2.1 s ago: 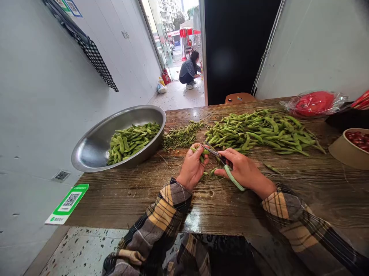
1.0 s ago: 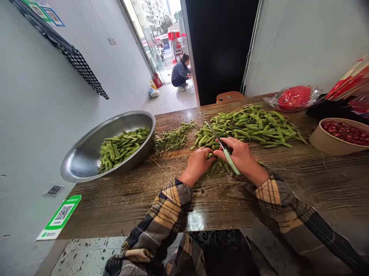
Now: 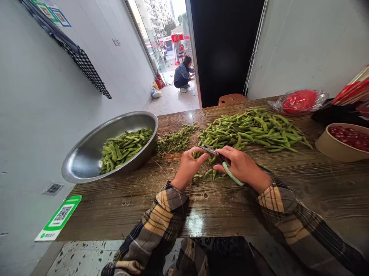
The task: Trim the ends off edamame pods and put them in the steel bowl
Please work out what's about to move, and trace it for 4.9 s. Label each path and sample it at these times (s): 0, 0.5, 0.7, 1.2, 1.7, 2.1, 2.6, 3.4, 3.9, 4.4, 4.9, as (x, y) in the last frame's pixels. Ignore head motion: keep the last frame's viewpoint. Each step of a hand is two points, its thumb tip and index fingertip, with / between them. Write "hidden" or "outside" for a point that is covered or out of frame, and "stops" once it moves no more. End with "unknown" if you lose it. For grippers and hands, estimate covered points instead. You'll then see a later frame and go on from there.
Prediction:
scissors with mint green handles: (223, 162) (223, 161) (224, 160) (222, 162) (230, 153) (227, 155) (227, 155) (225, 160) (223, 160) stops
handful of edamame pods: (197, 155) (195, 151) (190, 153) (196, 157) (197, 155) (209, 166) (197, 155) (190, 154) (194, 155) (194, 159) (194, 154)
left hand: (210, 154)/(210, 154) (206, 151)/(202, 152) (199, 147)/(195, 149) (205, 150)/(200, 152) (206, 151)/(201, 155) (211, 171)/(212, 170) (204, 156)/(202, 157) (199, 147)/(197, 144) (205, 150)/(202, 148) (202, 147)/(198, 151) (206, 150)/(204, 150)
right hand: (214, 168)/(214, 155) (215, 166)/(214, 155) (215, 165)/(216, 151) (213, 166)/(213, 154) (219, 156)/(221, 145) (218, 158)/(219, 147) (218, 158)/(219, 148) (215, 163)/(214, 153) (213, 165)/(213, 154) (212, 168)/(211, 158) (214, 169)/(212, 155)

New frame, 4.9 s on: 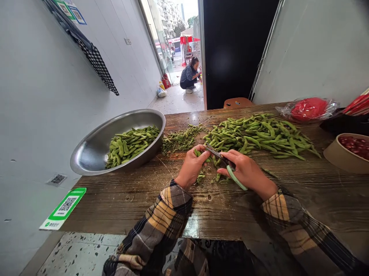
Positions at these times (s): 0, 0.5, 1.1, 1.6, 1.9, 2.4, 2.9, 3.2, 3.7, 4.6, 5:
scissors with mint green handles: (227, 164) (227, 165) (235, 153) (247, 146) (242, 147) (233, 154) (228, 166) (226, 168) (228, 165) (227, 167) (231, 158)
handful of edamame pods: (201, 154) (202, 156) (177, 141) hidden hidden hidden hidden hidden hidden hidden hidden
left hand: (213, 151)/(210, 151) (215, 157)/(216, 157) (189, 143)/(188, 143) (179, 143)/(177, 136) (221, 174)/(218, 173) (213, 163)/(209, 161) (212, 158)/(211, 157) (215, 162)/(214, 160) (209, 157)/(207, 156) (209, 157)/(207, 155) (211, 153)/(210, 156)
right hand: (219, 170)/(218, 156) (219, 171)/(218, 159) (225, 156)/(226, 146) (237, 144)/(234, 137) (233, 146)/(231, 140) (225, 158)/(224, 147) (220, 174)/(217, 158) (219, 178)/(216, 162) (220, 171)/(219, 159) (219, 174)/(218, 162) (222, 162)/(222, 151)

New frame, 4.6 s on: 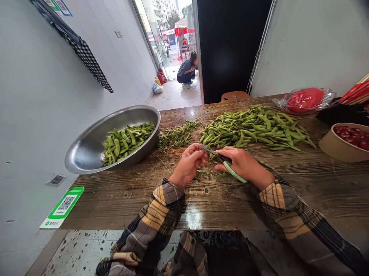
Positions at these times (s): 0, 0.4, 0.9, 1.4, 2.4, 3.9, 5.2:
scissors with mint green handles: (223, 161) (227, 152) (227, 152) (223, 159) (225, 155) (230, 149) (223, 160)
green edamame pod: hidden hidden (212, 152) (204, 150) (198, 145) hidden hidden
green edamame pod: hidden hidden hidden hidden hidden (216, 154) (201, 152)
left hand: (205, 152)/(203, 149) (207, 147)/(206, 151) (212, 154)/(209, 155) (209, 152)/(208, 152) (197, 147)/(193, 147) (218, 157)/(214, 157) (210, 157)/(212, 157)
right hand: (215, 168)/(214, 157) (219, 156)/(218, 146) (218, 156)/(219, 145) (217, 168)/(214, 152) (218, 161)/(218, 147) (220, 151)/(221, 142) (216, 169)/(214, 156)

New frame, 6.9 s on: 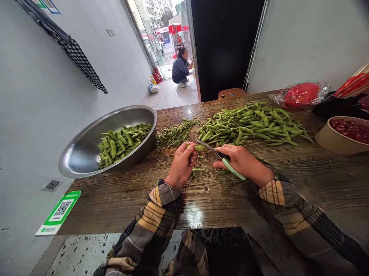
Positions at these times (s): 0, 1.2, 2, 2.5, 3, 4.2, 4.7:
scissors with mint green handles: (222, 158) (228, 151) (222, 158) (224, 153) (219, 159) (229, 146) (225, 155)
green edamame pod: hidden (203, 147) (200, 150) (198, 145) (195, 151) hidden hidden
green edamame pod: hidden hidden hidden hidden hidden (215, 163) (198, 151)
left hand: (197, 146)/(195, 147) (206, 151)/(201, 152) (209, 154)/(205, 154) (198, 146)/(194, 147) (205, 150)/(202, 151) (218, 167)/(220, 166) (208, 151)/(208, 151)
right hand: (214, 165)/(213, 155) (217, 157)/(217, 143) (214, 167)/(213, 154) (215, 160)/(215, 146) (212, 169)/(209, 153) (219, 149)/(219, 139) (217, 161)/(213, 148)

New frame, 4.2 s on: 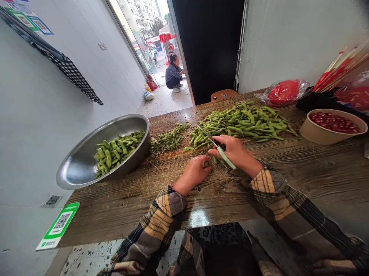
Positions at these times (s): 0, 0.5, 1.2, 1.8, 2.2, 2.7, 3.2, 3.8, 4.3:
scissors with mint green handles: (217, 147) (214, 156) (213, 160) (215, 155) (213, 157) (211, 160) (221, 148) (220, 143) (218, 144)
green edamame pod: (207, 164) (189, 154) (189, 152) (186, 151) (183, 151) (188, 155) (185, 162) hidden hidden
green edamame pod: hidden hidden hidden hidden hidden hidden hidden (213, 158) (194, 150)
left hand: (210, 168)/(211, 166) (197, 154)/(199, 153) (199, 155)/(201, 154) (190, 151)/(190, 149) (186, 149)/(186, 149) (196, 152)/(195, 153) (190, 152)/(190, 152) (216, 163)/(213, 163) (192, 156)/(192, 158)
right hand: (209, 151)/(208, 141) (207, 162)/(204, 150) (206, 168)/(204, 156) (207, 161)/(207, 148) (209, 163)/(206, 153) (203, 169)/(202, 156) (210, 151)/(210, 141) stops

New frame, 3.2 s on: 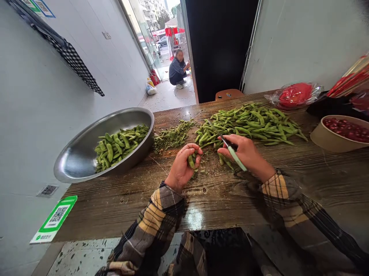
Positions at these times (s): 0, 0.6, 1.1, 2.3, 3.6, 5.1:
scissors with mint green handles: (229, 148) (229, 143) (227, 145) (222, 156) (222, 158) (219, 159)
green edamame pod: hidden (219, 158) (201, 149) (204, 163) (203, 166) (200, 157)
left hand: (197, 151)/(197, 150) (222, 164)/(219, 163) (199, 155)/(198, 157) (216, 164)/(217, 166) (219, 170)/(212, 170) (206, 155)/(205, 156)
right hand: (218, 150)/(217, 140) (219, 147)/(218, 137) (218, 149)/(218, 139) (212, 160)/(207, 152) (212, 163)/(208, 154) (211, 169)/(207, 153)

